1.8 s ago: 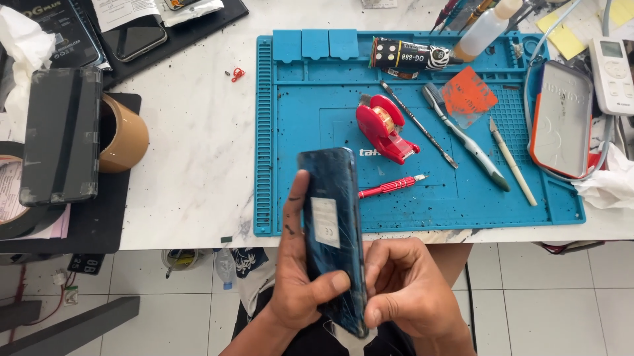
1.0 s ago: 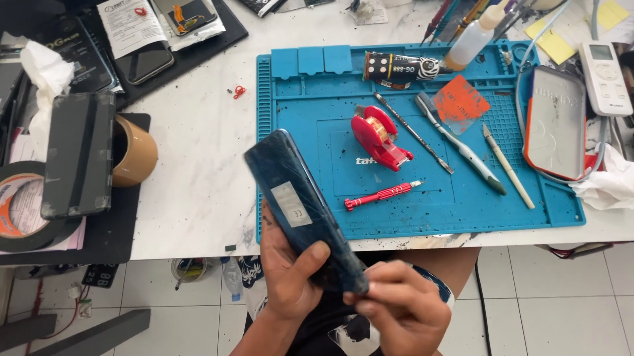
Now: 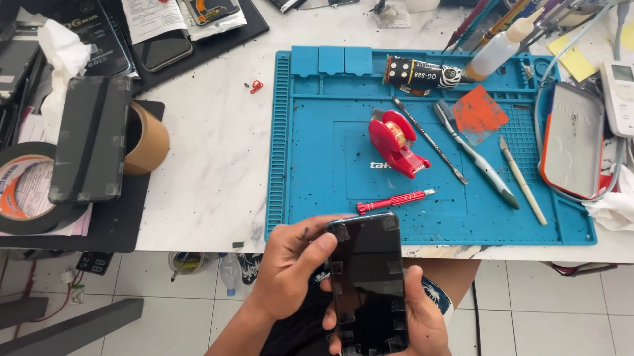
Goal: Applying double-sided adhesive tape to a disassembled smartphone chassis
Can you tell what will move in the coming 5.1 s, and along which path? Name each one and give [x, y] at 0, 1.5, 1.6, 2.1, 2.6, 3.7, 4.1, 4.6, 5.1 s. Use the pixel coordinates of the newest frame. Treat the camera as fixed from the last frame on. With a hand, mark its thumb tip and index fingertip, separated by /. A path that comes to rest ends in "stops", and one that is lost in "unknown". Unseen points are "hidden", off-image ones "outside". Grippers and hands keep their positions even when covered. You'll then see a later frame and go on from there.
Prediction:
blue-backed smartphone with tape strips around its screen: [369, 287] [357, 280] [357, 277] [361, 294] [353, 303] [328, 242] [329, 235] [312, 192] [329, 174]
left hand: [331, 235]/[354, 221] [349, 275]/[347, 202] [350, 276]/[343, 201] [320, 239]/[335, 199] [297, 233]/[368, 229] [247, 178]/[311, 161] [324, 208]/[344, 178] [311, 165]/[322, 142] [328, 171]/[312, 128]
right hand: [412, 262]/[323, 284] [389, 303]/[358, 252] [382, 306]/[354, 253] [393, 290]/[344, 261] [387, 274]/[382, 263] [355, 270]/[343, 255] [364, 259]/[343, 242] [423, 267]/[414, 265] [424, 259]/[417, 248]

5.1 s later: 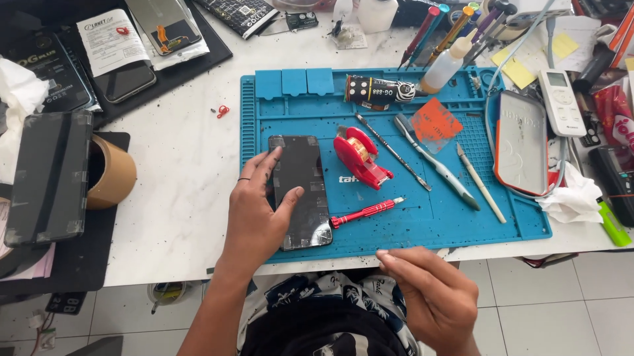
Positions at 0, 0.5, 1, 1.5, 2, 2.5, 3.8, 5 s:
left hand: [298, 189]/[279, 149] [300, 219]/[311, 205] [316, 249]/[320, 239] [319, 268]/[327, 261] [321, 308]/[327, 297] outside/[334, 344] outside outside/[344, 348]
right hand: [392, 268]/[384, 259] [352, 224]/[315, 233] [352, 234]/[332, 246] [349, 280]/[347, 225] [345, 293]/[341, 268] [381, 337]/[360, 330] [384, 310]/[370, 308] [373, 321]/[366, 316]

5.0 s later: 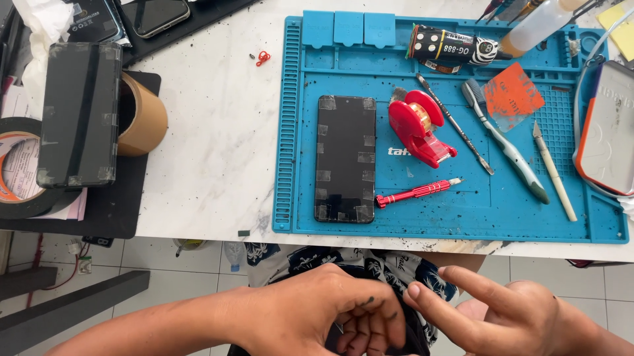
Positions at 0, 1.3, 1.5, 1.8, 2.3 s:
left hand: outside/[396, 346] [405, 339]/[388, 328] [403, 335]/[393, 324] [403, 329]/[393, 327] [299, 207]/[304, 215]
right hand: [418, 313]/[412, 308] [402, 326]/[409, 307] [410, 331]/[399, 320] [416, 312]/[398, 303] [433, 284]/[432, 286]

